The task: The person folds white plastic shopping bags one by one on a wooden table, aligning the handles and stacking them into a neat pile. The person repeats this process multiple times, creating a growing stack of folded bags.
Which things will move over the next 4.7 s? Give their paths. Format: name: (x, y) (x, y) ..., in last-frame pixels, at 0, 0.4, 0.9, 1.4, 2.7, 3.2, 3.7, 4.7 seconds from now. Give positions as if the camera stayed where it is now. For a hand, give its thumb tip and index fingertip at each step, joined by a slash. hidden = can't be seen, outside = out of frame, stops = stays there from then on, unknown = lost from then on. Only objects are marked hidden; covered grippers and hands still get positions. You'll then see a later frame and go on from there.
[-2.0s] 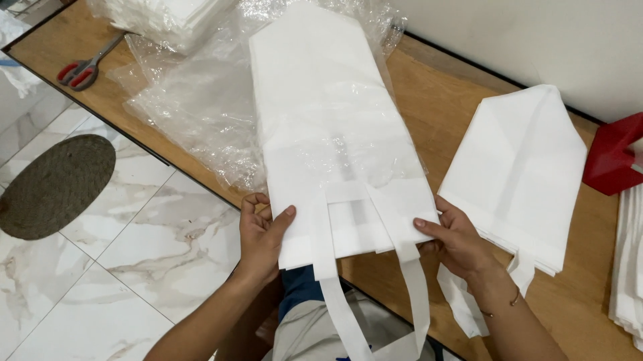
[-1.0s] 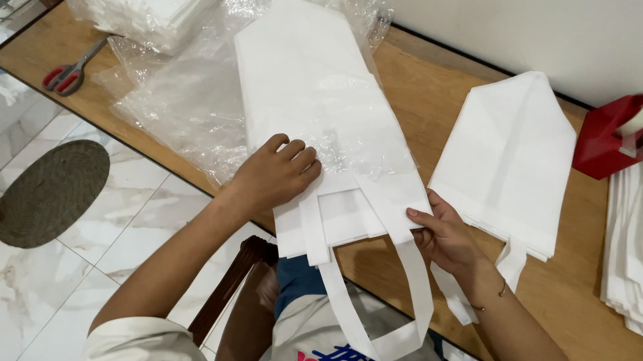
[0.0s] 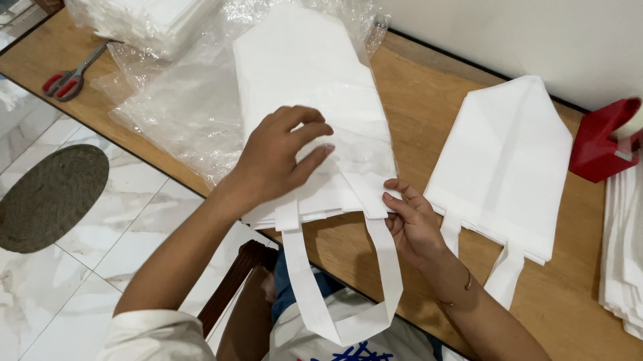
white flat tote bag bundle: (316, 132) (320, 136) (316, 138) (319, 140) (315, 120) (313, 105) (307, 96) (304, 80)
left hand: (326, 153)/(331, 135) (345, 302)/(341, 292) (309, 218)/(304, 181) (301, 132)/(304, 126) (336, 156)/(330, 143) (319, 179)/(325, 168) (322, 168)/(321, 165) (330, 189)/(332, 189)
right hand: (388, 195)/(388, 186) (389, 198)/(388, 185) (373, 227)/(383, 199) (371, 222)/(376, 205) (366, 190)/(386, 181) (389, 172)/(404, 173) (329, 211)/(331, 179) (308, 186)/(304, 149)

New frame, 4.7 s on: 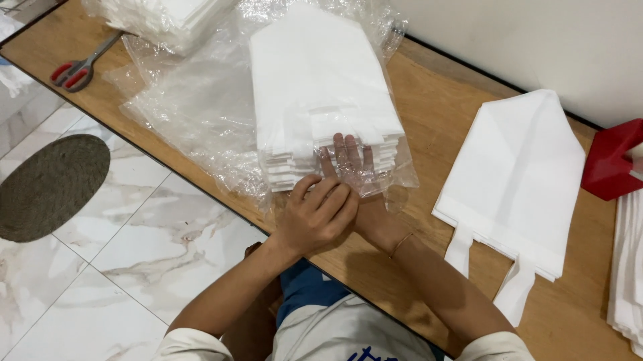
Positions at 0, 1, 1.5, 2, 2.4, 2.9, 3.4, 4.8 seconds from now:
white flat tote bag bundle: (516, 183) (516, 183) (516, 183) (516, 183) (516, 183) (516, 183) (537, 176) (547, 180)
left hand: (355, 197)/(355, 197) (356, 203)/(359, 195) (356, 197)/(354, 197) (358, 197)/(361, 195) (361, 199)/(364, 195) (388, 233)/(385, 228) (475, 209)/(473, 187) (458, 203)/(470, 197)
right hand: (322, 190)/(320, 153) (294, 183)/(290, 145) (311, 197)/(304, 158) (337, 196)/(347, 150) (311, 211)/(302, 175) (384, 255)/(387, 227) (555, 242)/(576, 242) (590, 251)/(595, 235)

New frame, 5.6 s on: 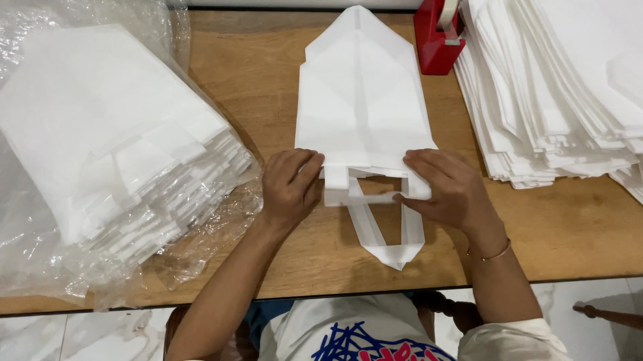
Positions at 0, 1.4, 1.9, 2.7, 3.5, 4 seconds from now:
white flat tote bag bundle: (362, 108) (332, 132) (337, 135) (336, 135) (328, 117) (358, 129)
left hand: (318, 164)/(325, 157) (351, 190)/(372, 178) (350, 194)/(373, 188) (347, 203)/(366, 195) (363, 181)/(393, 150) (314, 121)/(321, 108)
right hand: (396, 196)/(402, 162) (453, 136)/(427, 137) (413, 150)/(444, 130) (410, 154)/(434, 123) (377, 194)/(379, 172) (435, 175)/(431, 163)

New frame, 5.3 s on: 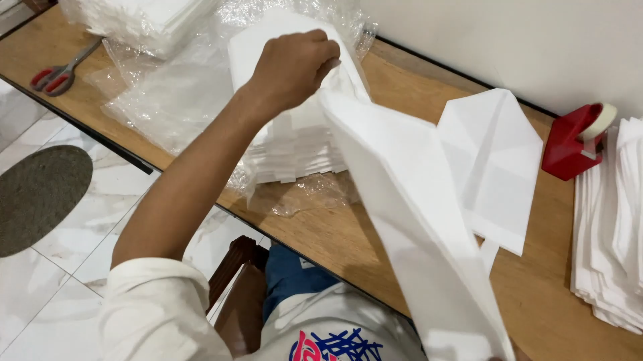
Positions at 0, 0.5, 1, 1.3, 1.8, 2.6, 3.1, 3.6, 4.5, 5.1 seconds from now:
white flat tote bag bundle: hidden (362, 214) (326, 201) (323, 193) (321, 193) (339, 215) (350, 212) (347, 209) (339, 201) (345, 193)
clear plastic packing sleeve: (301, 105) (304, 97) (302, 98) (302, 97) (296, 101) (299, 97) (300, 94) (300, 96) (307, 93) (305, 99)
left hand: (333, 57)/(322, 65) (327, 81)/(320, 91) (336, 108)/(317, 120) (339, 117)/(318, 125) (265, 152)/(276, 138) (265, 145)/(253, 112) (234, 159)/(246, 130) (236, 160)/(252, 141) (321, 137)/(326, 133) (267, 214)/(244, 189)

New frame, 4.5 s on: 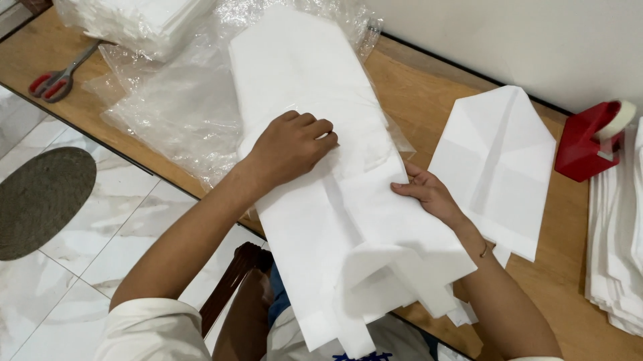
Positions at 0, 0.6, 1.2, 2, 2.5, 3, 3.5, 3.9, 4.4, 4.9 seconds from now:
white flat tote bag bundle: (347, 211) (353, 201) (355, 200) (356, 200) (347, 195) (337, 178) (337, 172) (335, 167) stops
left hand: (327, 145)/(332, 141) (273, 229)/(248, 203) (252, 183)/(250, 176) (255, 155)/(255, 141) (249, 147)/(256, 137) (311, 338)/(326, 275) (305, 267)/(327, 279) (295, 235)/(319, 226) (291, 224)/(307, 209) (293, 246)/(315, 211)
right hand: (391, 185)/(385, 160) (405, 171)/(409, 162) (410, 178)/(418, 163) (408, 181)/(416, 163) (402, 176)/(413, 159) (395, 160)/(410, 153) (398, 160)/(408, 154) (426, 154)/(406, 148) (427, 238)/(406, 209) (385, 226)/(381, 211)

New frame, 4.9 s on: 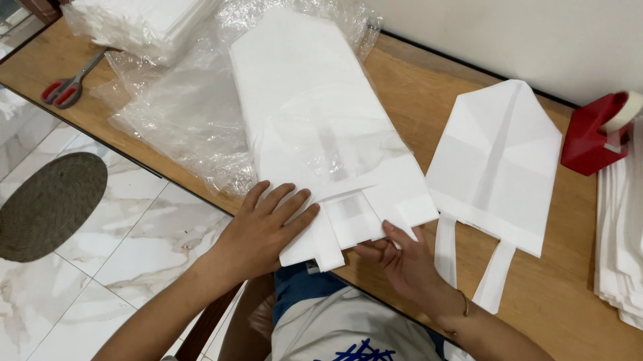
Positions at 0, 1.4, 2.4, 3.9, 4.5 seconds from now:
white flat tote bag bundle: (335, 160) (309, 96) (301, 83) (318, 79) (318, 79)
white flat tote bag bundle: (495, 165) (495, 165) (495, 165) (515, 155) (502, 154)
left hand: (293, 242)/(314, 208) (310, 157)/(318, 154) (315, 167)/(322, 162) (460, 206)/(456, 177) (437, 180)/(434, 164)
right hand: (384, 222)/(381, 207) (346, 149)/(345, 155) (305, 196)/(305, 152) (523, 222)/(541, 207) (523, 217)/(543, 205)

